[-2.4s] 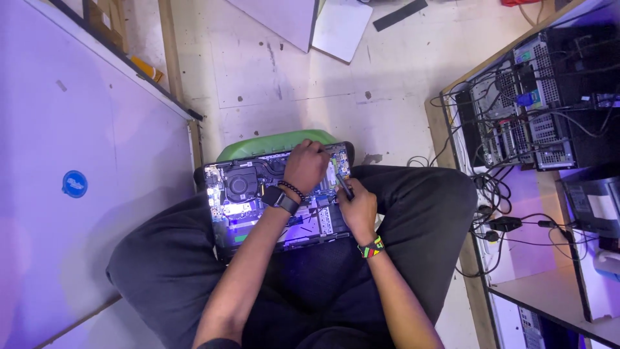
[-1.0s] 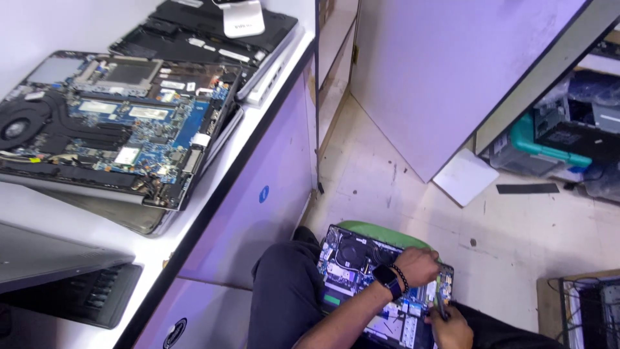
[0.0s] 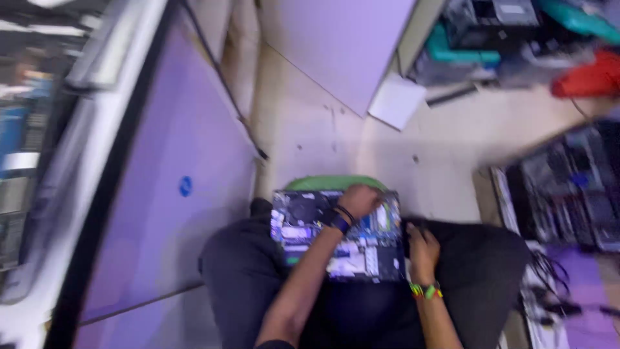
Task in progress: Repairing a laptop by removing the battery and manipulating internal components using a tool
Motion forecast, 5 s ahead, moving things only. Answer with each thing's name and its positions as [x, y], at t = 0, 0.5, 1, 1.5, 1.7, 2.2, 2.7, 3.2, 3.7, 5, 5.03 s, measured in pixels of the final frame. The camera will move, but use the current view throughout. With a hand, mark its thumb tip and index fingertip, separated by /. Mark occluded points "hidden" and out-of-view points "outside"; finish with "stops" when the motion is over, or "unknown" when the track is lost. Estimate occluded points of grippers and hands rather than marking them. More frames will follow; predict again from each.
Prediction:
open black laptop with exposed motherboard: [337, 236] [332, 233] [334, 233] [333, 234] [340, 239] [337, 238] [336, 242] [336, 242] [344, 243] [335, 250] [337, 249]
black precision screwdriver: [419, 233] [413, 225] [410, 222] [420, 226] [420, 225] [421, 223] [409, 225] [361, 242] [224, 346] outside outside
green RAM module: [384, 217] [384, 217] [384, 217] [384, 217] [384, 218] [386, 222] [384, 216] [322, 245] outside outside outside
left hand: [379, 201]/[373, 200] [384, 205]/[379, 198] [385, 204]/[379, 201] [387, 201]/[386, 202] [398, 217]/[393, 209] [386, 234]/[384, 210] [395, 226]/[385, 190] [335, 259]/[324, 217] [255, 210]/[251, 195] stops
right hand: [408, 227]/[413, 236] [388, 235]/[403, 230] [385, 230]/[401, 225] [400, 235]/[409, 231] [411, 228]/[417, 226] [403, 221]/[414, 223] [392, 216]/[400, 213] [336, 247]/[334, 235] outside outside outside

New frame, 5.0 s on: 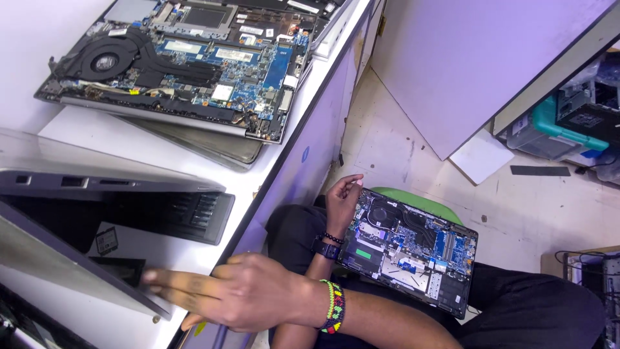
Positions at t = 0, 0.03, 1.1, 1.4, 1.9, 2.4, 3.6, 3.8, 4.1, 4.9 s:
open black laptop with exposed motherboard: [408, 252] [409, 252] [395, 247] [392, 246] [401, 246] [397, 248] [404, 245] stops
black precision screwdriver: [230, 331] [226, 334] [570, 284] [553, 277] [521, 260] [488, 251] [455, 255] [457, 255] [462, 256] [461, 246]
left hand: [360, 182]/[363, 176] [360, 183]/[363, 176] [449, 283]/[455, 260] [452, 292]/[454, 260] [427, 264]/[437, 233] [406, 270]/[408, 244] [383, 245]/[392, 229] [383, 239]/[398, 215] [384, 231]/[391, 209] [401, 230]/[406, 218]
right hand: [191, 308]/[169, 289] [192, 311]/[176, 286] [566, 263]/[548, 261] [542, 257]/[527, 258] [503, 247]/[499, 247] [485, 247]/[477, 244] [457, 244]/[451, 242] [459, 245]/[452, 243] [464, 245]/[458, 243] [454, 245]/[460, 242]

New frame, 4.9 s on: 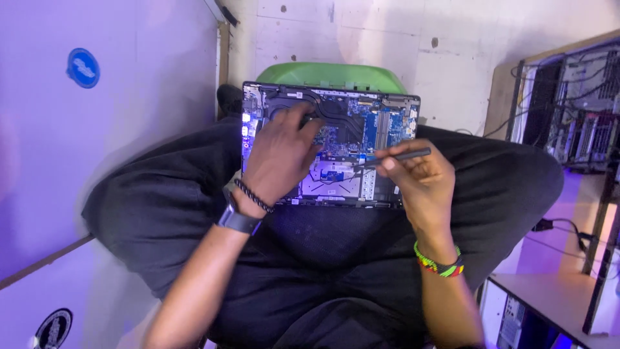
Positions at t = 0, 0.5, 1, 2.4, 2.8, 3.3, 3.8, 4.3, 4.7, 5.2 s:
black precision screwdriver: [394, 158] [384, 135] [391, 128] [385, 94] [383, 94] [381, 94] [379, 98] [378, 99] [383, 93] [380, 94]
left hand: [314, 148]/[316, 128] [315, 153]/[325, 149] [339, 160]/[344, 155] [336, 161]/[346, 148] stops
right hand: [385, 159]/[392, 151] [377, 135]/[384, 132] [383, 125]/[395, 123] [379, 90]/[387, 89] [376, 89]/[384, 90] [373, 90]/[381, 91] [371, 93]/[379, 95] [366, 94]/[372, 99] [370, 90]/[377, 95] [366, 94]/[374, 100]

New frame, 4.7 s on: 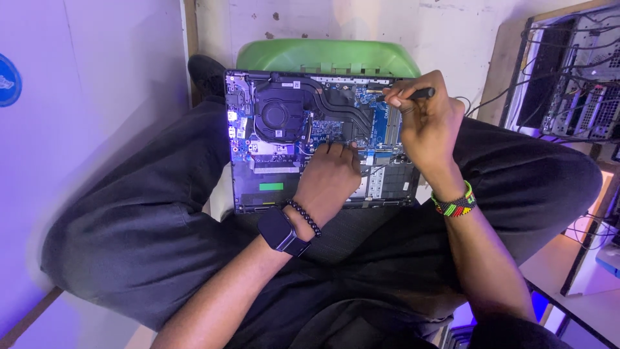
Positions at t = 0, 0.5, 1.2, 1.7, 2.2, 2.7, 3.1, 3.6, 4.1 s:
black precision screwdriver: [409, 94] [404, 95] [402, 97] [415, 96] [416, 98] [423, 105] [413, 107] [417, 106] [409, 107]
left hand: [344, 162]/[352, 151] [342, 160]/[351, 149] [349, 132]/[363, 116] [395, 113]/[435, 98] [421, 101]/[422, 90] [398, 114]/[438, 103] [431, 134]/[417, 95] [413, 121]/[420, 110] [393, 113]/[415, 103]
right hand: [391, 89]/[401, 97] [387, 94]/[397, 103] [382, 96]/[407, 95] [423, 109]/[423, 110] [403, 111]/[416, 92] [422, 113]/[432, 60] [411, 117]/[407, 97] [404, 119]/[417, 73] [402, 111]/[404, 78]

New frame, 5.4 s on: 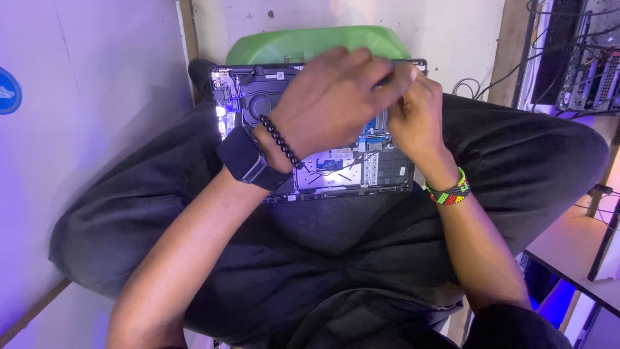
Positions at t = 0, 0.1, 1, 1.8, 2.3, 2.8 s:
black precision screwdriver: [397, 82] [395, 82] [390, 84] [389, 71] [377, 72] [371, 72]
left hand: [378, 91]/[392, 74] [370, 96]/[384, 86] [391, 101]/[370, 85] [330, 92]/[339, 92] [330, 95]/[331, 86] [325, 91]/[333, 87]
right hand: [396, 87]/[386, 89] [398, 98]/[380, 83] [393, 98]/[381, 80] [387, 68]/[380, 67] [374, 71]/[374, 69] [367, 72]/[366, 69]

